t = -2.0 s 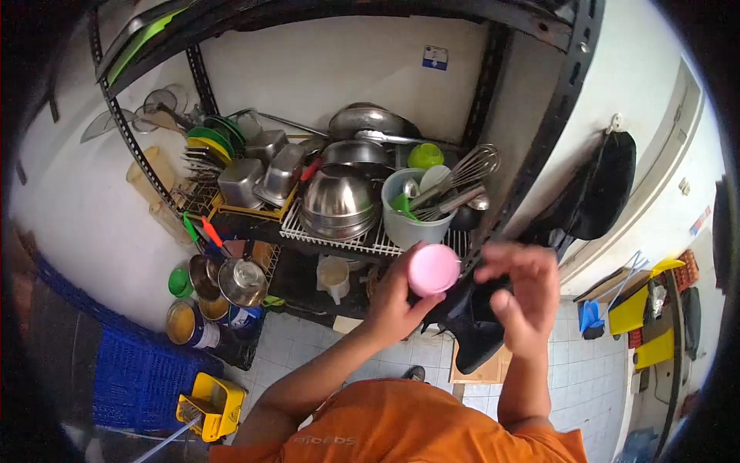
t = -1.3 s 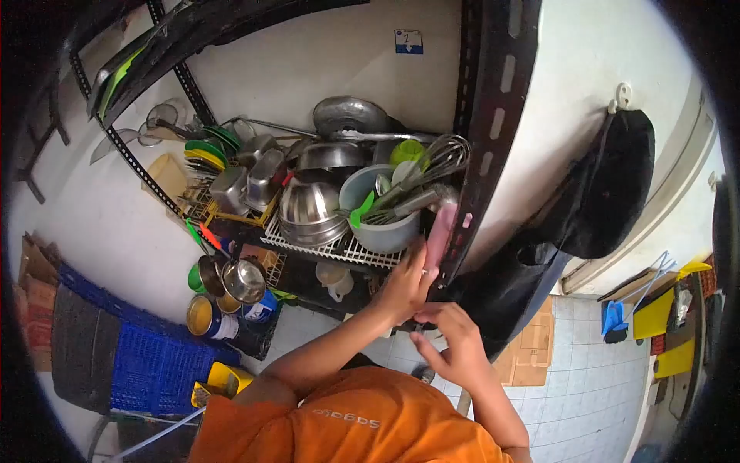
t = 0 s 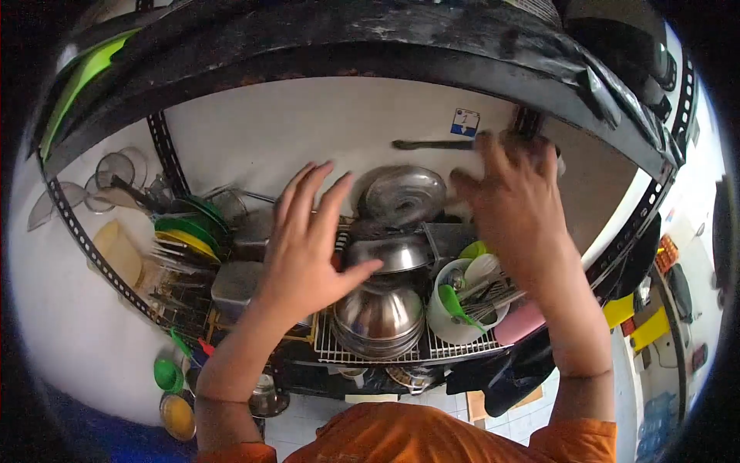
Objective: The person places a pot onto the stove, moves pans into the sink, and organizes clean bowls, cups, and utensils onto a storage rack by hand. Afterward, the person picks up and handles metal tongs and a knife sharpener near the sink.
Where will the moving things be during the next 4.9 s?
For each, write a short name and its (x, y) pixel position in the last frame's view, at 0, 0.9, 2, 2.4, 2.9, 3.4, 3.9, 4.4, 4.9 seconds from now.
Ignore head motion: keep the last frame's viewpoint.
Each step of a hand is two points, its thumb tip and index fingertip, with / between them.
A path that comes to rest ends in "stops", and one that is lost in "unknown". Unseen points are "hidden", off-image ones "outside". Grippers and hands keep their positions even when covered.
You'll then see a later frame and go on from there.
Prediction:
metal tongs: (453, 145) (210, 394) (191, 446) (201, 430) (211, 441) (217, 442) (214, 438) (216, 437) (215, 431)
large steel pot lid: (401, 194) (374, 194) (393, 182) (172, 229) (162, 279) (170, 273) (162, 258) stops
round perforated metal plate: hidden hidden (388, 177) (312, 187) (219, 206) (151, 225) (139, 203) (173, 279) (168, 291)
left hand: (359, 245)/(345, 179) (275, 390)/(251, 392) (181, 447)/(168, 435) (189, 440)/(177, 428) (202, 454)/(188, 442) (209, 456)/(192, 441) (204, 451)/(188, 436) (207, 447)/(191, 431) (217, 440)/(193, 412)
right hand: (469, 188)/(469, 176) (389, 179)/(370, 154) (393, 151)/(391, 142) (166, 197)/(171, 181) (135, 250)/(141, 236) (149, 249)/(156, 230) (119, 212)/(137, 204) (154, 273)/(171, 269) (170, 285)/(193, 275)

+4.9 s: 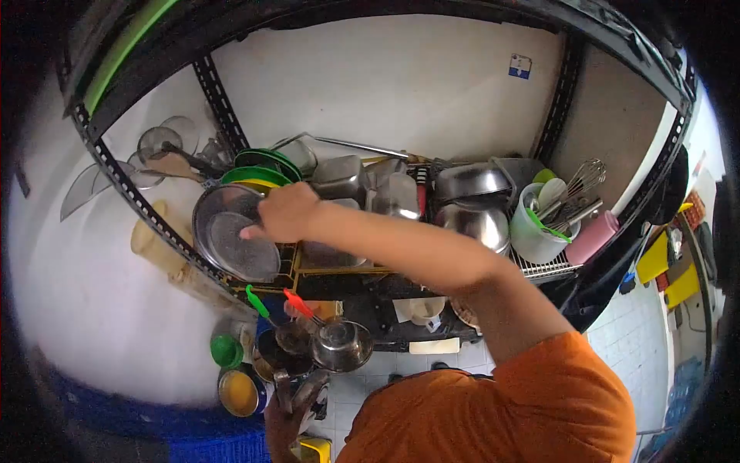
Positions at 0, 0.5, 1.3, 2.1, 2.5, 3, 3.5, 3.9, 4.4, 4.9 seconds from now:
metal tongs: (296, 394) (320, 386) (330, 381) (342, 378) (345, 386) (343, 383) (346, 379) (347, 379) (347, 366) (350, 363)
stainless steel bowl: (472, 182) (465, 177) (515, 172) (468, 223) stops
clear pitcher with skimmer and spatulas: (519, 172) hidden hidden (498, 169) (514, 171) (512, 177) (493, 172) (516, 164) (544, 155) (547, 156)
left hand: (307, 400)/(277, 374) (329, 394)/(314, 383) (342, 388)/(328, 372) (354, 386)/(337, 368) (355, 390)/(337, 377) (348, 392)/(336, 371) (348, 390)/(342, 374) (351, 387)/(341, 371) (353, 380)/(345, 361) (360, 378)/(348, 356)
right hand: (262, 226)/(285, 214) (492, 179)/(471, 149) (562, 171)/(552, 141) (515, 183)/(498, 163) (505, 199)/(510, 188) (511, 176)/(512, 169) (503, 179)/(503, 166) (518, 167)/(522, 152) (563, 162)/(567, 150) (564, 161)/(567, 150)

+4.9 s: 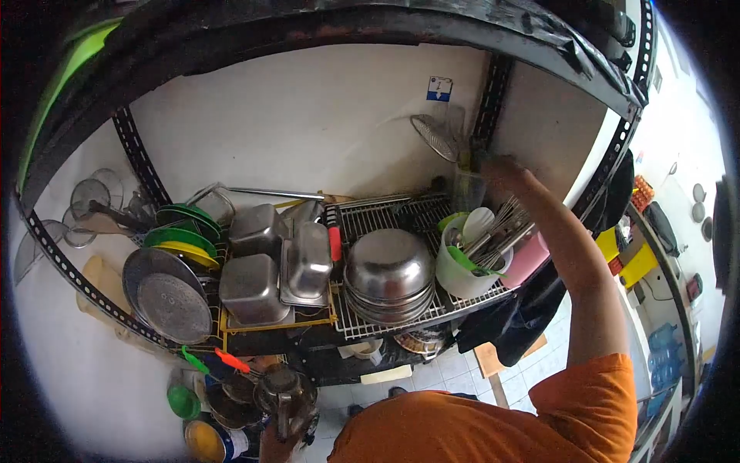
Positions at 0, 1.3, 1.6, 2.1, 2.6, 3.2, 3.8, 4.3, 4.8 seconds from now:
metal tongs: (291, 414) (301, 427) (304, 425) (297, 440) (294, 415) (291, 428) (294, 427) stops
small dark utensil: (414, 219) (414, 219) (405, 214) (395, 171) (499, 127) hidden hidden hidden hidden
lime green cup: (451, 221) (451, 221) (451, 221) (451, 221) (451, 221) (451, 221) (461, 209) (366, 213) (369, 219)
left hand: (304, 428)/(289, 408) (310, 437)/(297, 420) (308, 438)/(293, 422) (301, 435)/(286, 420) (298, 426)/(290, 418) (306, 437)/(289, 420) (306, 431)/(289, 419) (308, 432)/(292, 423) (307, 426)/(290, 411)
right hand: (490, 183)/(494, 171) (480, 181)/(479, 168) (406, 203)/(401, 197) (400, 173)/(400, 169) (486, 127)/(490, 122) (472, 273)/(473, 247) (448, 216)/(458, 208) (390, 211)/(386, 199) (487, 289)/(492, 261)

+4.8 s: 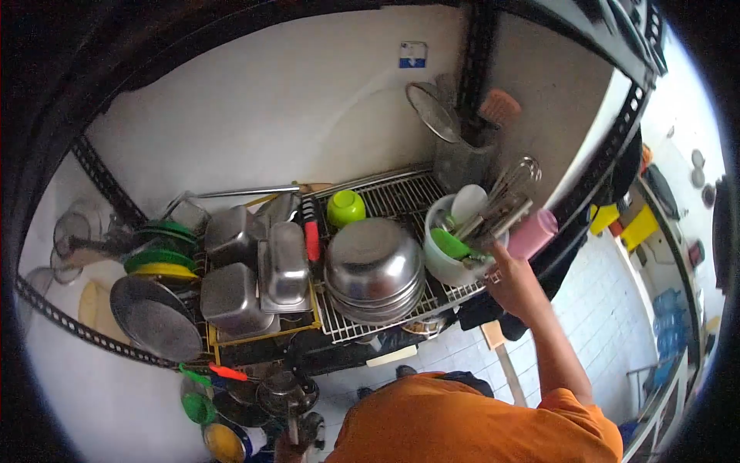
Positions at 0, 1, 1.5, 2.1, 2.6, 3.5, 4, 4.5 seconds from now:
pink plastic tumbler: (532, 235) (532, 235) (531, 225) (492, 232) (517, 226) (517, 232) stops
metal tongs: (301, 427) (310, 429) (318, 416) (318, 424) (317, 427) (318, 425) (314, 436) (318, 448)
translucent tub with whisks and spoons: (460, 241) (421, 180) stops
left hand: (311, 428)/(293, 413) (321, 414)/(307, 398) (323, 409)/(311, 391) (324, 430)/(312, 412) (327, 434)/(311, 414) (327, 435)/(312, 418) (321, 443)/(310, 438) (329, 451)/(318, 446)
right hand: (482, 281)/(486, 249) (455, 237)/(460, 219) (512, 237)/(533, 207) (505, 214)/(522, 196) (495, 245)/(508, 224) (456, 152)/(463, 151) (391, 286)/(394, 269) (307, 200)/(313, 192)

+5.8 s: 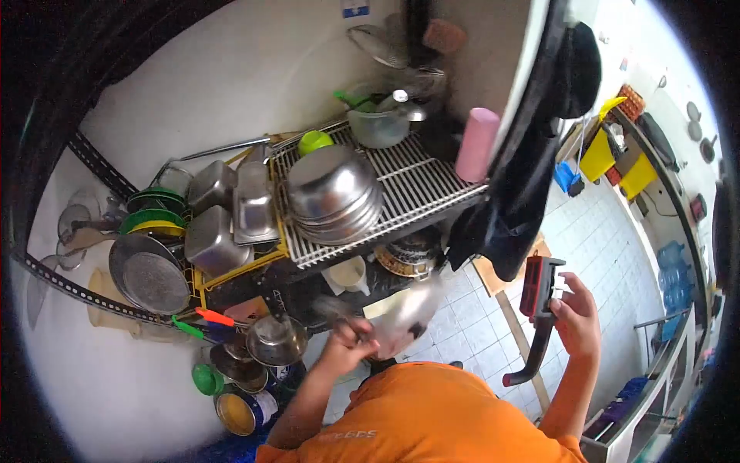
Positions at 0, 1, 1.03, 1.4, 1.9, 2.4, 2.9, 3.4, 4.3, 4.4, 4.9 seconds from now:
metal tongs: (349, 323) (552, 324) (560, 325) (573, 302) (619, 286) (674, 271) (690, 265) (705, 299) hidden hidden hidden
red and black knife sharpener: (536, 313) (578, 334) (575, 334) (580, 322) (611, 316) (665, 300) (685, 288) (698, 319) hidden hidden hidden
slotted metal sharpener cover: (556, 287) (598, 328) (597, 328) (610, 307) (651, 309) (677, 300) (695, 280) (706, 314) hidden hidden hidden
left hand: (370, 337)/(367, 327) (567, 323)/(554, 304) (572, 331)/(562, 307) (591, 322)/(581, 300) (622, 297)/(624, 281) (674, 295)/(672, 283) (690, 276)/(690, 275) (706, 306)/(703, 311) unknown
right hand: (551, 300)/(555, 270) (600, 340)/(602, 322) (599, 341)/(602, 322) (610, 323)/(608, 310) (651, 319)/(650, 309) (678, 307)/(684, 300) (696, 290)/(701, 288) unknown

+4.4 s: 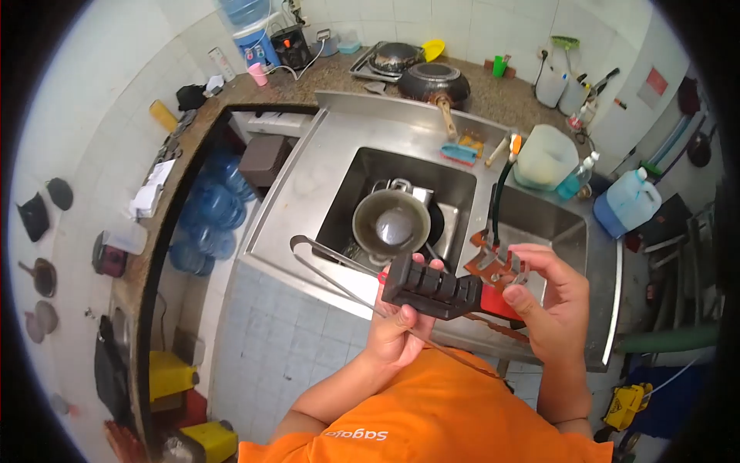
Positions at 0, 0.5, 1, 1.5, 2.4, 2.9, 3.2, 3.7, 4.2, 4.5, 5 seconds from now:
metal tongs: (376, 292) (352, 214) (398, 211) (452, 187) (458, 175) (441, 189) (443, 195) (430, 199) (430, 203) (428, 208) (430, 213)
red and black knife sharpener: (445, 292) (404, 218) (449, 207) (500, 184) (508, 176) (495, 192) (500, 205) (484, 225) (479, 230) stops
slotted metal sharpener cover: (495, 262) (410, 216) (438, 197) (490, 172) (520, 169) (502, 191) (507, 201) (485, 235) (476, 249) hidden hidden
left hand: (405, 308)/(407, 256) (382, 227)/(382, 204) (417, 199)/(427, 187) (471, 170)/(466, 173) (492, 181)/(472, 174) (476, 192)/(456, 187) (483, 203)/(465, 192) (459, 219)/(457, 205) (433, 207)/(450, 203) (432, 216)/(451, 212) (448, 238)/(451, 221)
right hand: (502, 290)/(514, 257) (417, 236)/(430, 203) (465, 234)/(486, 183) (529, 214)/(526, 204) (513, 170)/(521, 149) (506, 205)/(513, 168) (514, 216)/(517, 183) (496, 260)/(513, 206) (499, 264)/(505, 241) (491, 268)/(501, 235) (496, 262)/(497, 228)

